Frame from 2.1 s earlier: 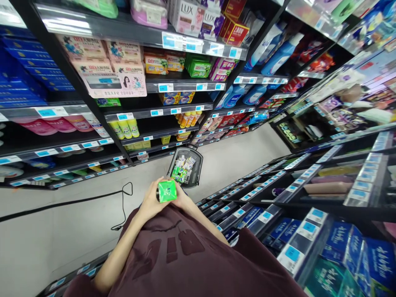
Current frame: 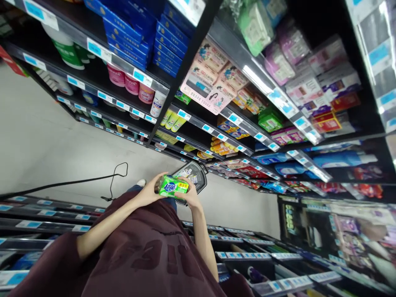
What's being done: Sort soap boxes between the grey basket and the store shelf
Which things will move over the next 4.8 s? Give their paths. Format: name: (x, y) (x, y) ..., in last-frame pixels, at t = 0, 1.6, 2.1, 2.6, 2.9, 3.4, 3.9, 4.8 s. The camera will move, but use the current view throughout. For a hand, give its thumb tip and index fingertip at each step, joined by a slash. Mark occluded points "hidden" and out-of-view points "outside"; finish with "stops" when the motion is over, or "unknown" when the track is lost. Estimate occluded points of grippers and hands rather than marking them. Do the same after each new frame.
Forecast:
green soap multipack: (174, 187) (196, 108) stops
left hand: (170, 196)/(168, 174) (160, 160)/(162, 161) (163, 165)/(165, 165) (173, 178)/(176, 177) (180, 193)/(182, 193) (185, 201)/(185, 202) (187, 197)/(190, 196) (175, 183)/(178, 183)
right hand: (174, 196)/(178, 179) (201, 103)/(201, 102) (202, 132)/(209, 128) (190, 194)/(189, 195) (187, 203)/(185, 204) (192, 198)/(190, 198) (196, 199)/(196, 202) (181, 187)/(182, 190)

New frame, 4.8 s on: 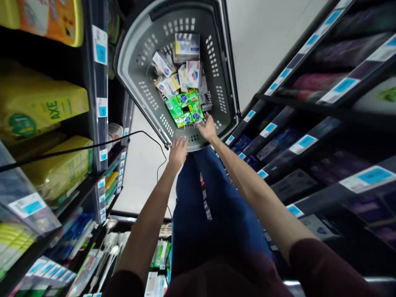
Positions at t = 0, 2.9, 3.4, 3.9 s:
green soap multipack: (189, 118) outside outside outside
left hand: (184, 152)/(188, 139) outside outside outside

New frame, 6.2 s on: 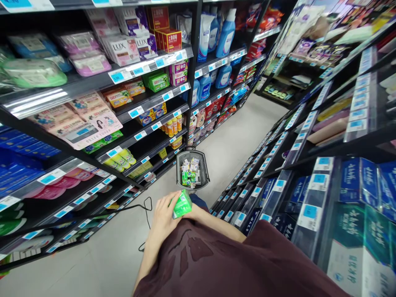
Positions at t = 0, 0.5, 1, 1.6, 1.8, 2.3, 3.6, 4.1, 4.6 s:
green soap multipack: (182, 205) (175, 204) (171, 207) (161, 205) (161, 206) (162, 203) (177, 183) (169, 191) (164, 192)
left hand: (179, 211)/(181, 192) (174, 212)/(168, 190) (173, 214)/(163, 195) (162, 211)/(153, 201) (162, 212)/(153, 202) (164, 209)/(155, 200) (168, 191)/(170, 189) (162, 199)/(164, 189) (166, 198)/(158, 187)

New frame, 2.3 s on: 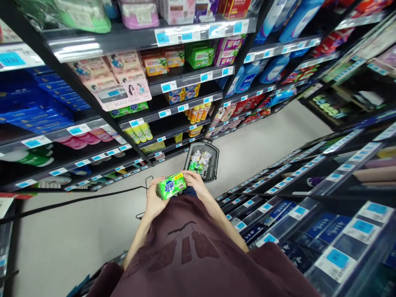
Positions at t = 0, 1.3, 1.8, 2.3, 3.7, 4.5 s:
green soap multipack: (171, 186) (190, 172) (180, 178) (175, 176) (173, 178) (181, 178)
left hand: (171, 193)/(165, 181) (178, 177)/(182, 175) (171, 182)/(176, 174) (175, 183)/(170, 169) (159, 169)/(169, 176) (176, 181)/(177, 170)
right hand: (183, 174)/(180, 174) (190, 177)/(194, 159) (180, 184)/(184, 168) (182, 186)/(183, 164) (179, 173)/(182, 174) (186, 172)/(181, 175)

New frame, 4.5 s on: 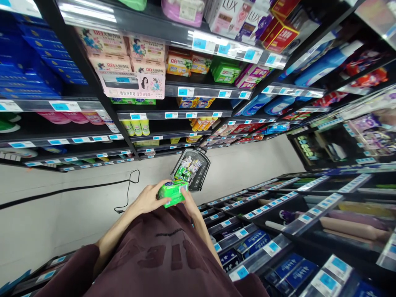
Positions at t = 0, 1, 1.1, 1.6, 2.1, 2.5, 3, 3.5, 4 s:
green soap multipack: (173, 193) (175, 196) (176, 199) (176, 210) (182, 218) (163, 205) (158, 206) (157, 204) (164, 202)
left hand: (169, 197)/(171, 183) (168, 207)/(170, 184) (166, 208)/(172, 190) (164, 217)/(167, 199) (176, 236)/(178, 211) (165, 217)/(160, 189) (162, 213)/(149, 193) (158, 206)/(143, 193) (165, 209)/(154, 189)
right hand: (181, 187)/(173, 187) (185, 194)/(179, 185) (183, 201)/(181, 182) (180, 227)/(184, 194) (181, 210)/(173, 190) (162, 219)/(176, 189) (159, 231)/(175, 188) (159, 231)/(171, 192) (168, 219)/(178, 187)

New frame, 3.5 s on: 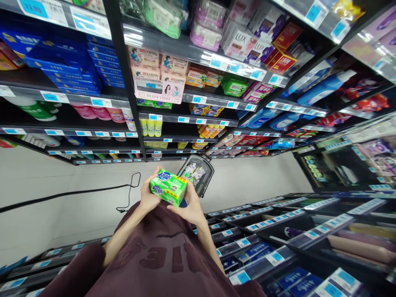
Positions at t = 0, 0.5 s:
left hand: (168, 190)/(157, 177) (174, 194)/(167, 174)
right hand: (168, 209)/(182, 178) (177, 200)/(187, 176)

